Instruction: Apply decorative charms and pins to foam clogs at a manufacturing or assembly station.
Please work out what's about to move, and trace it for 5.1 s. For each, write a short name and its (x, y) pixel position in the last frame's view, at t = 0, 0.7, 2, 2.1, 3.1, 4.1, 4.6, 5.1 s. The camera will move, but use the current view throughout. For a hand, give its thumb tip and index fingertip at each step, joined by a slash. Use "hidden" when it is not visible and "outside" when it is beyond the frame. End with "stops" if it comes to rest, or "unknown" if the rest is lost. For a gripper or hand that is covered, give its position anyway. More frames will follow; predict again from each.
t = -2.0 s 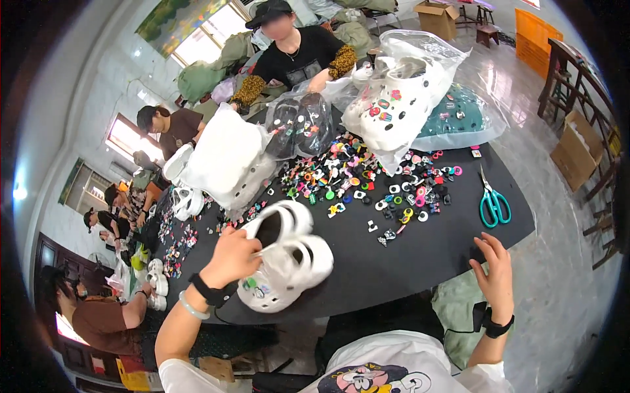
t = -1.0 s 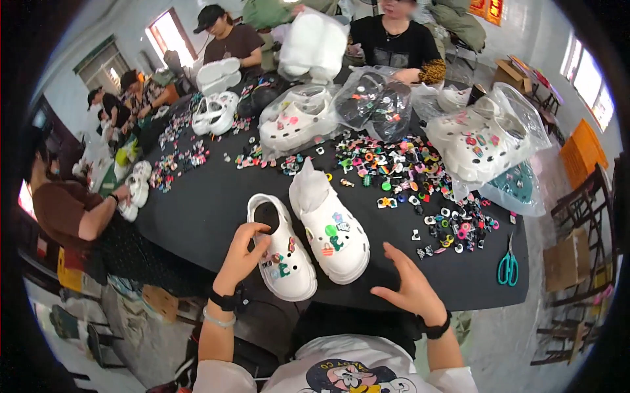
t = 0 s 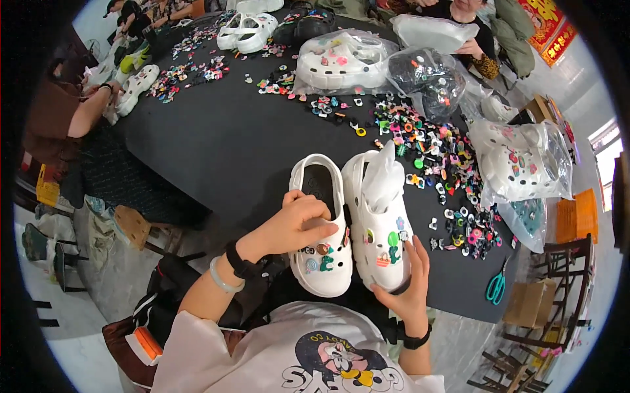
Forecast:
white clog stuffed with plastic: (379, 222) (389, 207) stops
cartoon girl charm: hidden hidden (398, 149) (406, 156) (341, 275) (337, 277) (334, 274) (327, 275)
red and black charm: (346, 236) (340, 237) (331, 237) (332, 237) (346, 238) (346, 242) (345, 243) (338, 242)
left hand: (331, 232)/(323, 228) (331, 241)/(322, 225) (312, 241)/(311, 227) (314, 238)/(312, 226) (329, 234)/(320, 233) (320, 230)/(319, 225) (305, 261)/(295, 242) (301, 249)/(297, 239)
right hand: (376, 285)/(408, 244) (432, 230)/(438, 213) (391, 160)/(392, 152) (402, 170)/(401, 161) (340, 273)/(346, 269) (336, 272)/(349, 254) (380, 243)/(373, 236) (330, 284)/(346, 253)

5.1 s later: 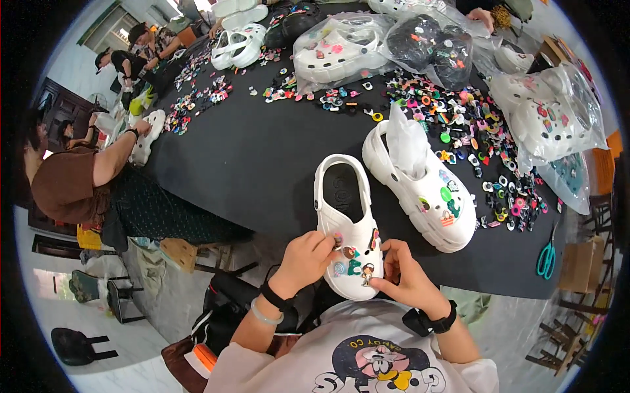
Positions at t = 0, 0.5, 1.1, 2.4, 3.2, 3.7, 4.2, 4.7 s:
brown and teal round charm: (350, 253) (349, 255) (347, 254) hidden (333, 268) (388, 247) (386, 239) hidden
pink cupcake charm: (337, 239) (331, 239) (331, 238) (332, 237) (332, 239) (333, 237) (326, 232) (319, 227)
left hand: (337, 251)/(332, 243) (344, 283)/(337, 278) (351, 262)/(330, 262) (318, 254)/(320, 260) (344, 266)/(331, 264) (336, 248)/(321, 240) (332, 231)/(327, 232) (314, 220)/(319, 229)
right hand: (370, 283)/(384, 248) (371, 299)/(376, 264) (476, 244)/(482, 243) (380, 280)/(380, 259) (370, 288)/(368, 265) (381, 258)/(383, 241) (367, 246)/(381, 236) (373, 239)/(377, 232)

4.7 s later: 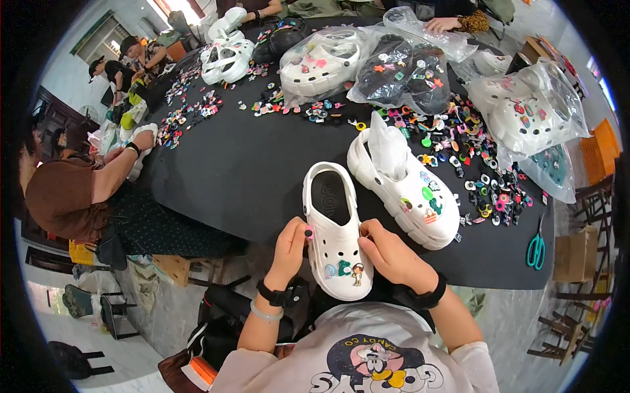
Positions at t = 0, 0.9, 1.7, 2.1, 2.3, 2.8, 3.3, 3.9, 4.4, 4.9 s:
pink cupcake charm: (309, 233) (322, 252) (332, 263) (344, 266) (352, 256) (363, 247) (360, 247) (356, 247) (359, 242) (364, 237)
red and black charm: (361, 235) (362, 232) hidden hidden hidden (320, 242) (317, 240) (321, 241) stops
left hand: (303, 226)/(309, 235) (310, 244)/(323, 256) (327, 259)/(334, 254) (337, 270)/(340, 260) (332, 267)/(337, 252) (318, 249)/(315, 237) (311, 248)/(313, 238) (320, 238)/(319, 207) (320, 252)/(321, 232) (322, 252)/(324, 231)
right hand: (361, 241)/(364, 234) (367, 228)/(367, 239) (358, 257)/(355, 266) (342, 275)/(349, 260) (352, 267)/(352, 258) (367, 251)/(365, 246) (361, 254)/(360, 248) (359, 254)/(357, 248) (360, 251)/(357, 244) (365, 242)/(362, 234)

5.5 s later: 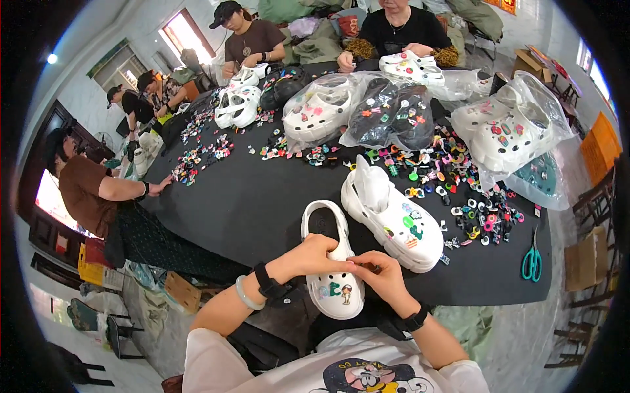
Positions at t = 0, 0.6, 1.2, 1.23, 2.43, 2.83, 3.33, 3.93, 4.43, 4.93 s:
brown and teal round charm: (371, 267) (369, 267) (373, 270) (374, 271) (324, 280) (319, 286) (318, 290) (321, 286) (320, 283) (325, 283)
green dinosaur charm: (335, 289) (333, 289) (334, 289) (334, 288) (336, 289) (336, 289) (338, 289) (339, 284) (340, 288) (352, 277)
left hand: (354, 270)/(336, 262) (349, 264)/(336, 262) (337, 258)/(334, 248) (334, 254)/(334, 244) (320, 286)/(319, 283) (315, 289)/(315, 285) (315, 292)/(314, 287) (317, 288)/(317, 285) (314, 286)/(316, 282) (322, 287)/(323, 284)
right hand: (354, 269)/(349, 259) (351, 268)/(355, 260) (374, 273)/(362, 257) (374, 275)/(361, 260) (345, 283)/(344, 260) (351, 294)/(350, 276) (336, 299)/(349, 284) (341, 299)/(337, 293) (338, 297)/(349, 286) (352, 279)/(360, 284)

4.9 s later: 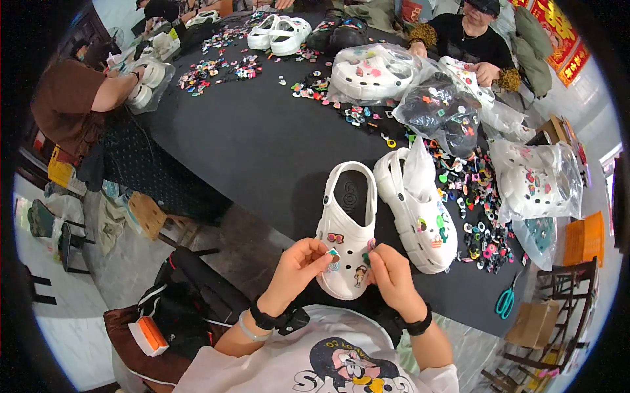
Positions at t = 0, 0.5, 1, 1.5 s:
brown and teal round charm: (333, 254) (337, 260) (345, 262) (363, 262)
green dinosaur charm: (366, 257) (355, 252) (350, 252) (350, 255)
left hand: (329, 258)/(329, 254) (331, 261)/(332, 255) (342, 267)/(342, 260) (344, 259)/(345, 248)
right hand: (365, 260)/(370, 267) (354, 263)/(365, 258) (344, 278)/(356, 260) (357, 271)/(367, 264)

